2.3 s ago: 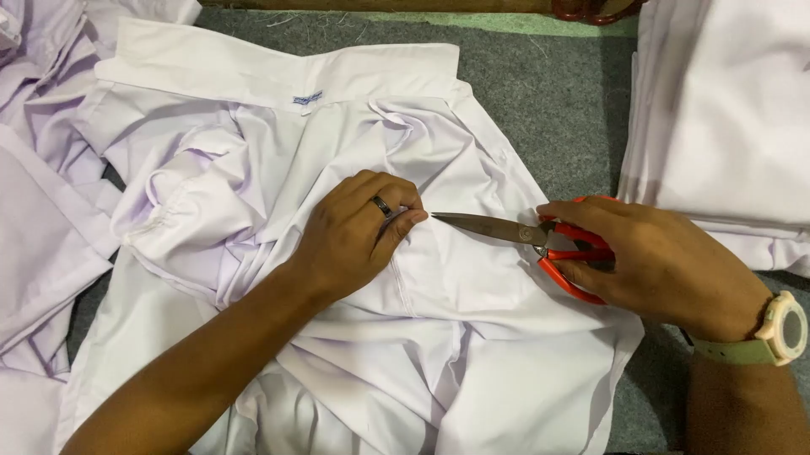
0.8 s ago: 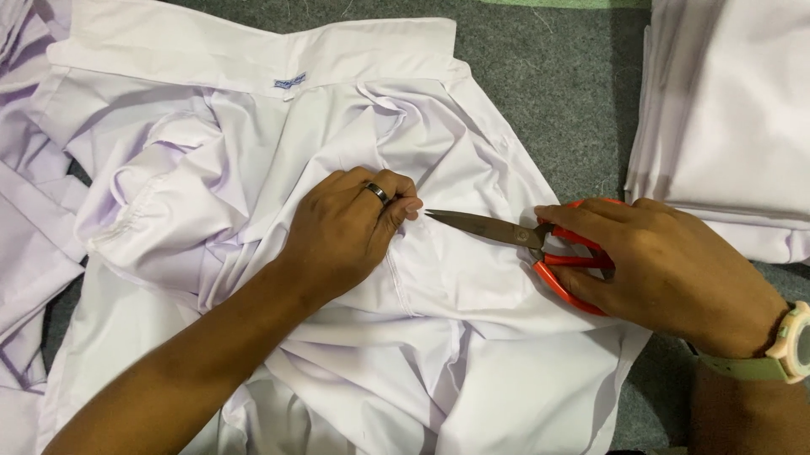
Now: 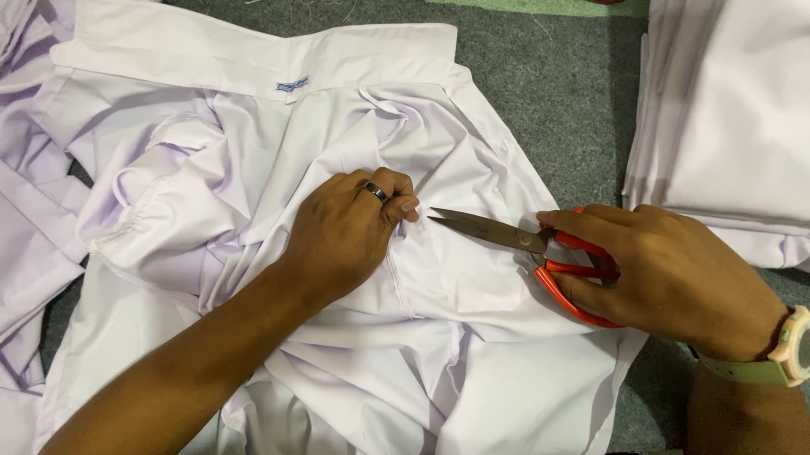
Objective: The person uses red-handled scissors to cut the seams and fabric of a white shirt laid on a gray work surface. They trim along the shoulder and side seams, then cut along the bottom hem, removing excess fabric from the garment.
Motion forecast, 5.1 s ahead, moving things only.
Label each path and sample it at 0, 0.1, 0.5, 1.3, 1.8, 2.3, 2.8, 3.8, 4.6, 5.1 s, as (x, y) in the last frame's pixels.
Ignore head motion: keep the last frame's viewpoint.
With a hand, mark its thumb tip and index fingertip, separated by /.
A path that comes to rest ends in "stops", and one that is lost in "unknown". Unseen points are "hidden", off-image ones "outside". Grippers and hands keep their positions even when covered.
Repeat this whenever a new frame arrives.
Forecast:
red-handled scissors: (528, 241) (528, 242) (523, 244) (509, 243) (507, 241) (503, 240) (502, 239) (525, 228) (620, 187) (605, 259)
left hand: (409, 193)/(403, 203) (406, 192)/(405, 204) (408, 192)/(404, 201) (409, 194)/(402, 209) (411, 194)/(399, 210) (410, 195)/(403, 211) (411, 194)/(401, 212) (379, 166)/(381, 183) (531, 62)/(498, 42) (497, 201)/(498, 189)
right hand: (557, 278)/(539, 223) (556, 279)/(538, 221) (553, 278)/(536, 225) (539, 278)/(519, 225) (534, 274)/(521, 221) (532, 274)/(520, 219) (530, 272)/(518, 218) (548, 262)/(543, 204) (659, 240)/(647, 171) (627, 309)/(613, 249)

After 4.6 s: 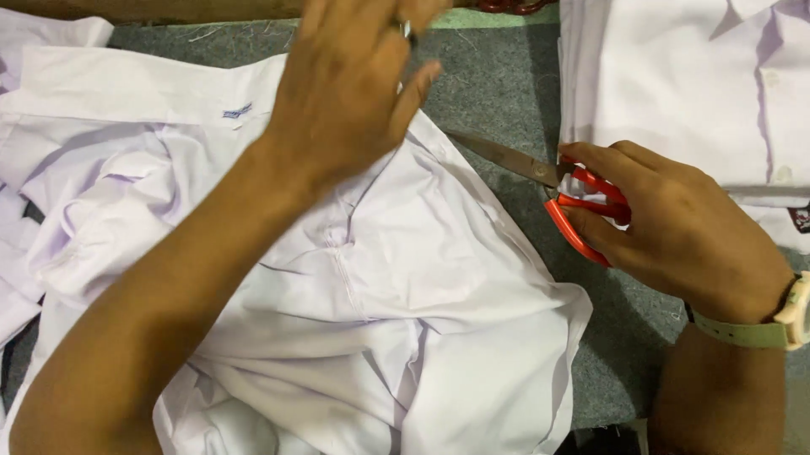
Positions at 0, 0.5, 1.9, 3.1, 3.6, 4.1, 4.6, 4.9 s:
red-handled scissors: (544, 173) (543, 243) (520, 237) (508, 234) (534, 222) (595, 177) (574, 179) (571, 185)
white collared shirt with blue label: (297, 272) (297, 272) (296, 242) (291, 249) (292, 258) stops
left hand: (439, 67)/(403, 52) (438, 199)/(439, 187) (432, 174)/(435, 185) (430, 176)/(422, 192) (423, 142)/(426, 151) (448, 104)/(481, 53) (460, 201)/(468, 167) (467, 180)/(474, 175)
right hand: (584, 217)/(565, 156) (567, 287)/(549, 232) (541, 277)/(531, 226) (530, 272)/(520, 223) (555, 262)/(554, 211) (606, 220)/(608, 171) (584, 221)/(592, 170) (580, 227)/(585, 172)

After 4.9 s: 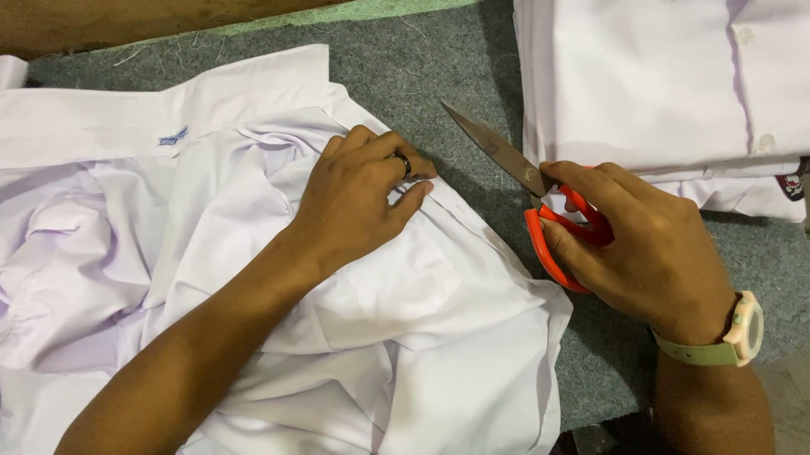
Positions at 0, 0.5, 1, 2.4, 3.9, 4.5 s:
red-handled scissors: (533, 181) (545, 220) (522, 230) (473, 205) (371, 228) (342, 263)
white collared shirt with blue label: (256, 287) (254, 284) (255, 281) (242, 307) (221, 317) (219, 317)
left hand: (426, 184)/(434, 176) (420, 173)/(423, 178) (419, 170)/(422, 177) (243, 232)/(241, 197) (284, 300)/(283, 250) (294, 290)/(303, 288)
right hand: (547, 224)/(546, 165) (567, 263)/(553, 207) (548, 269)/(534, 215) (478, 262)/(484, 191) (382, 266)/(377, 220) (363, 299)/(344, 244)

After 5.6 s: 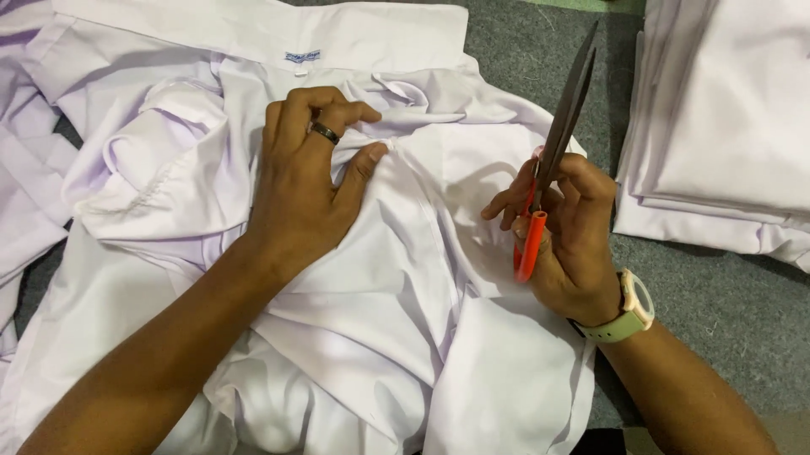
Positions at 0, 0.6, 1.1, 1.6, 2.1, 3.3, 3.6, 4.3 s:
red-handled scissors: (542, 183) (476, 197) (482, 186) (505, 199) (529, 196) (510, 216) (511, 207) (507, 206)
left hand: (377, 143)/(375, 114) (426, 227)/(433, 206) (430, 220)/(435, 231) (426, 216)/(431, 219) (400, 215)/(423, 213) (383, 180)/(395, 187) (284, 102)/(289, 110) outside
right hand: (522, 216)/(549, 165) (448, 253)/(469, 193) (457, 244)/(492, 175) (482, 243)/(516, 185) (506, 227)/(536, 177) (535, 260)/(520, 203) (535, 253)/(524, 204) (526, 250)/(516, 202)

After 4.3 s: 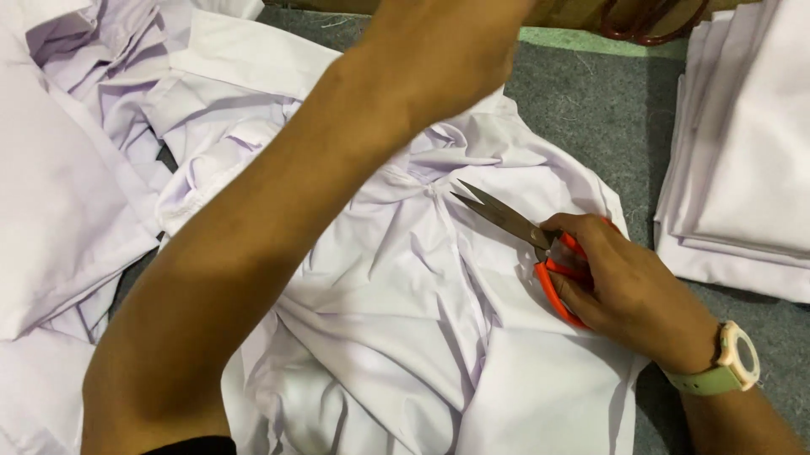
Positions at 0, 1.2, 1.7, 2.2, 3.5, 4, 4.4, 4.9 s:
red-handled scissors: (538, 238) (517, 248) (516, 247) (520, 243) (525, 239) (527, 249) (530, 263) (520, 263)
left hand: (486, 42)/(501, 36) (370, 163)/(373, 165) (367, 166)/(369, 169) (320, 140)/(338, 112) (406, 237)/(431, 239) (411, 225)/(413, 207) (413, 222)/(403, 229) (411, 216)/(405, 220)
right hand: (556, 281)/(547, 235) (541, 283)/(528, 234) (539, 282)/(526, 233) (546, 281)/(532, 231) (550, 275)/(537, 230) (546, 288)/(534, 243) (551, 301)/(535, 252) (542, 299)/(531, 249)

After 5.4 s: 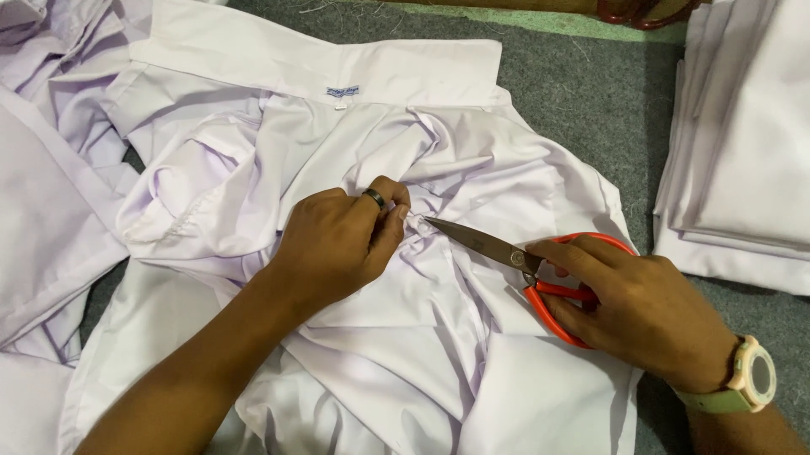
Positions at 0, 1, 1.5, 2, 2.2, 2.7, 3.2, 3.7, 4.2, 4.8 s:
red-handled scissors: (523, 260) (526, 273) (536, 252) (521, 291) (525, 283) (573, 237) (559, 247) (559, 248) (588, 231) (674, 202)
white collared shirt with blue label: (358, 255) (357, 252) (357, 250) (354, 252) (354, 252) (354, 255) (354, 252) (352, 257) (355, 275) (392, 297)
left hand: (394, 210)/(394, 211) (371, 191)/(381, 180) (358, 200)/(392, 201) (402, 240)/(392, 224) (398, 244)/(388, 225) (397, 238)/(378, 205) (370, 238)/(442, 209) (380, 234)/(435, 188) (456, 194)/(456, 191) (451, 118)/(500, 49)
right hand: (546, 298)/(535, 246) (550, 313)/(541, 256) (536, 324)/(547, 245) (531, 346)/(530, 271) (529, 335)/(534, 268) (548, 295)/(568, 234) (540, 302)/(566, 238) (541, 294)/(575, 241) (563, 274)/(606, 214) (632, 239)/(693, 194)

